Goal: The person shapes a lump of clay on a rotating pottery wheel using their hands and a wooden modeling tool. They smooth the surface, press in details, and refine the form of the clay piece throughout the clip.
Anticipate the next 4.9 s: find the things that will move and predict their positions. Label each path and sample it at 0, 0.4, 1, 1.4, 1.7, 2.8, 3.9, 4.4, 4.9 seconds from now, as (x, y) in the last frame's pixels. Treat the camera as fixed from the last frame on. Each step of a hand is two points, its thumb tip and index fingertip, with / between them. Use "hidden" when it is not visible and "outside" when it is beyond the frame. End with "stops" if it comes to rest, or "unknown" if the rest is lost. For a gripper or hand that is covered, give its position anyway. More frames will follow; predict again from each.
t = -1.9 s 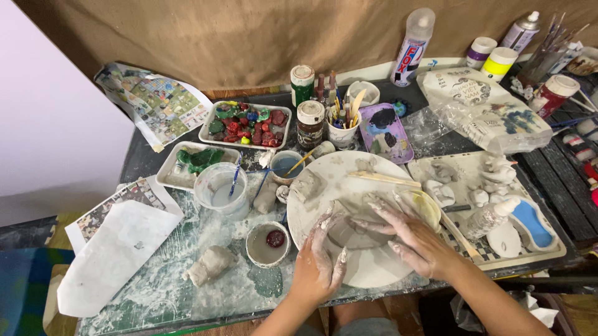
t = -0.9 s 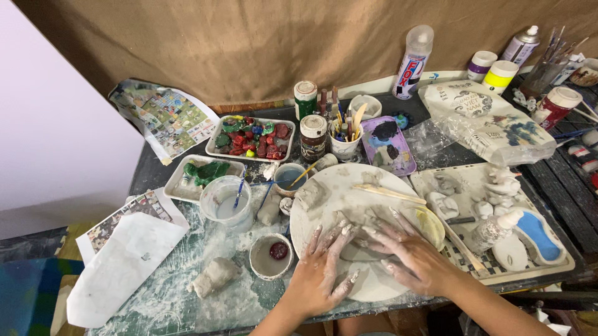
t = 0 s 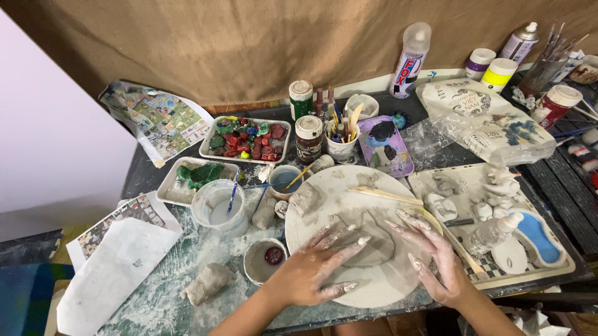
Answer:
wooden modeling tool: (387, 194) (387, 194) (387, 194) (387, 194) (387, 194) (387, 194) (407, 200) (399, 234) (400, 235)
left hand: (350, 290)/(362, 242) (346, 292)/(367, 248) (343, 289)/(366, 246) (346, 292)/(362, 240) (345, 286)/(354, 229) (346, 273)/(352, 220) (337, 260)/(336, 215) (349, 280)/(349, 231) (347, 279)/(347, 233)
right hand: (418, 260)/(423, 225) (422, 262)/(423, 228) (422, 265)/(422, 233) (417, 265)/(420, 233) (405, 287)/(382, 252) (400, 252)/(379, 228) (417, 210)/(410, 199) (413, 239)/(407, 231) (410, 240)/(407, 236)

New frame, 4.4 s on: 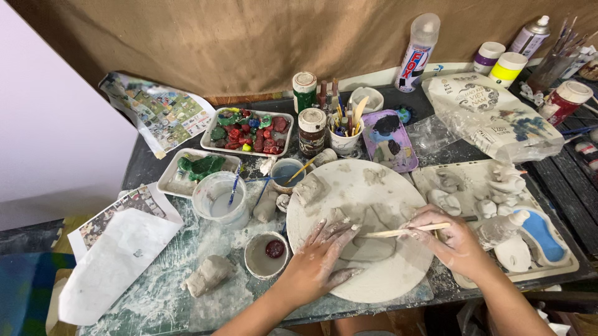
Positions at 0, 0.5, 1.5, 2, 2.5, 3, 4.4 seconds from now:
wooden modeling tool: (405, 231) (405, 232) (406, 235) (422, 256) (422, 265) (415, 267) (409, 244)
left hand: (352, 276)/(353, 227) (349, 275)/(351, 229) (354, 275)/(348, 226) (366, 284)/(365, 236) (372, 300)/(365, 241) (374, 296)/(361, 241) (345, 254)/(346, 218)
right hand: (417, 236)/(412, 228) (415, 238)/(411, 233) (416, 238)/(414, 231) (430, 262)/(433, 257) (425, 266)/(435, 259) (416, 266)/(422, 261) (417, 245)/(418, 238)

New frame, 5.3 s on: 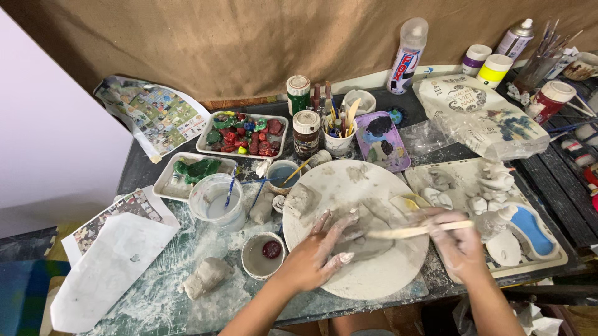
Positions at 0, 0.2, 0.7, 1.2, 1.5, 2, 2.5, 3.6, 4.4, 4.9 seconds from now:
wooden modeling tool: (420, 230) (440, 234) (431, 247) (406, 265) (403, 268) (447, 244) (488, 247) (453, 201) (459, 217) (449, 224)
left hand: (346, 258)/(346, 216) (357, 278)/(360, 225) (358, 303)/(366, 242) (356, 287)/(349, 228) (357, 283)/(348, 227) (359, 298)/(362, 236) (351, 300)/(363, 243) (349, 298)/(361, 242) (349, 300)/(365, 246) (345, 280)/(352, 226)
right hand: (431, 231)/(430, 223) (455, 234)/(446, 228) (437, 248)/(436, 242) (405, 269)/(405, 259) (402, 271)/(404, 265) (460, 254)/(463, 248) (490, 252)/(494, 252) (469, 209)/(459, 199) (464, 223)/(460, 214) (450, 232)/(445, 220)

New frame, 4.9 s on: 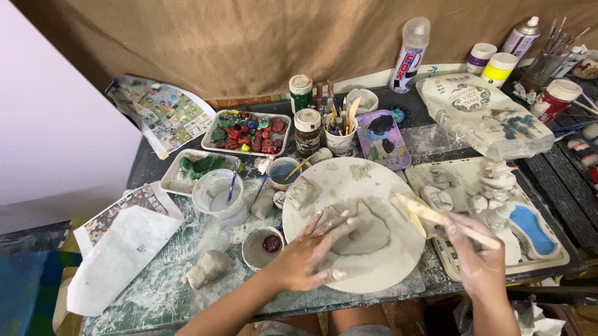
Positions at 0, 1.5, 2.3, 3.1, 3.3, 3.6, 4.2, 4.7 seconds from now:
wooden modeling tool: (448, 222) (396, 226) (393, 219) (441, 200) (429, 220) (405, 253) (394, 256) (412, 237)
left hand: (341, 275)/(349, 222) (332, 259)/(338, 214) (331, 256)/(334, 214) (337, 270)/(349, 225) (336, 270)/(346, 223) (335, 264)/(342, 221) (335, 267)/(341, 220) (335, 262)/(343, 217)
right hand: (449, 230)/(445, 217) (404, 232)/(397, 225) (403, 224)/(394, 220) (448, 205)/(447, 198) (435, 228)/(432, 220) (407, 259)/(406, 249) (389, 260)/(388, 250) (416, 242)/(411, 234)

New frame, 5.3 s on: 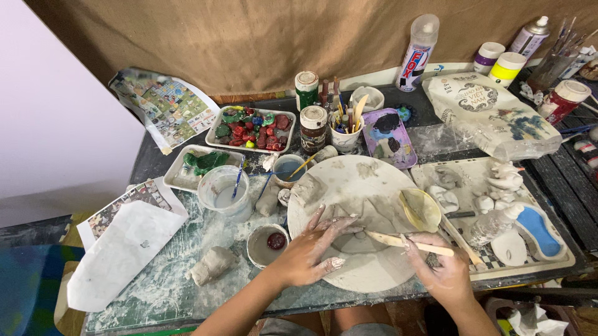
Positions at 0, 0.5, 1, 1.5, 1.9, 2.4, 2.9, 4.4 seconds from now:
wooden modeling tool: (409, 244) (412, 253) (423, 263) (479, 214) (445, 209) (422, 237) (415, 262) (412, 245)
left hand: (342, 261)/(349, 215) (352, 271)/(356, 224) (351, 265)/(356, 220) (352, 285)/(364, 237) (353, 294)/(369, 241) (355, 278)/(356, 226) (358, 279)/(359, 226) (352, 268)/(348, 218)
right hand: (410, 247)/(413, 238) (408, 251)/(415, 243) (419, 260)/(427, 255) (477, 215)/(482, 210) (462, 213)/(451, 208) (424, 243)/(415, 234) (406, 261)/(409, 255) (410, 249)/(406, 240)

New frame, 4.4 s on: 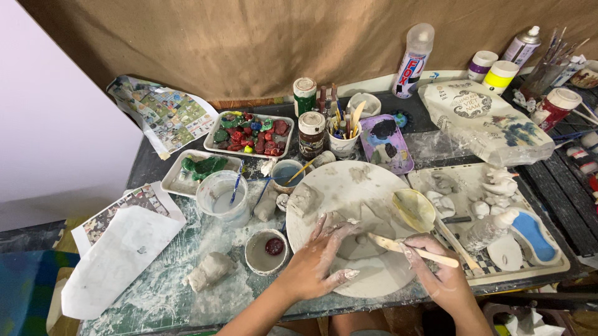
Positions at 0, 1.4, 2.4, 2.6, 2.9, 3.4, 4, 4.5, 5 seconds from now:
wooden modeling tool: (412, 250) (423, 264) (415, 201) (409, 199) (404, 204) stops
yellow pottery scraper ribs: (414, 210) (414, 210) (414, 210) (414, 210) (408, 221) (411, 231) (361, 234) (357, 246) (389, 241)
left hand: (353, 273)/(348, 223) (361, 281)/(362, 230) (328, 249)/(326, 213) (328, 249)/(324, 215) (328, 247)/(321, 216) (329, 248)/(316, 211) (333, 249)/(318, 218) (336, 254)/(319, 228) (330, 253)/(319, 231)
right hand: (409, 254)/(405, 245) (419, 262)/(421, 252) (421, 206)/(434, 184) (423, 213)/(435, 190) (405, 247)/(418, 227) (410, 246)/(424, 220) (376, 236)/(371, 224) (382, 245)/(378, 233) (410, 251)/(407, 228)

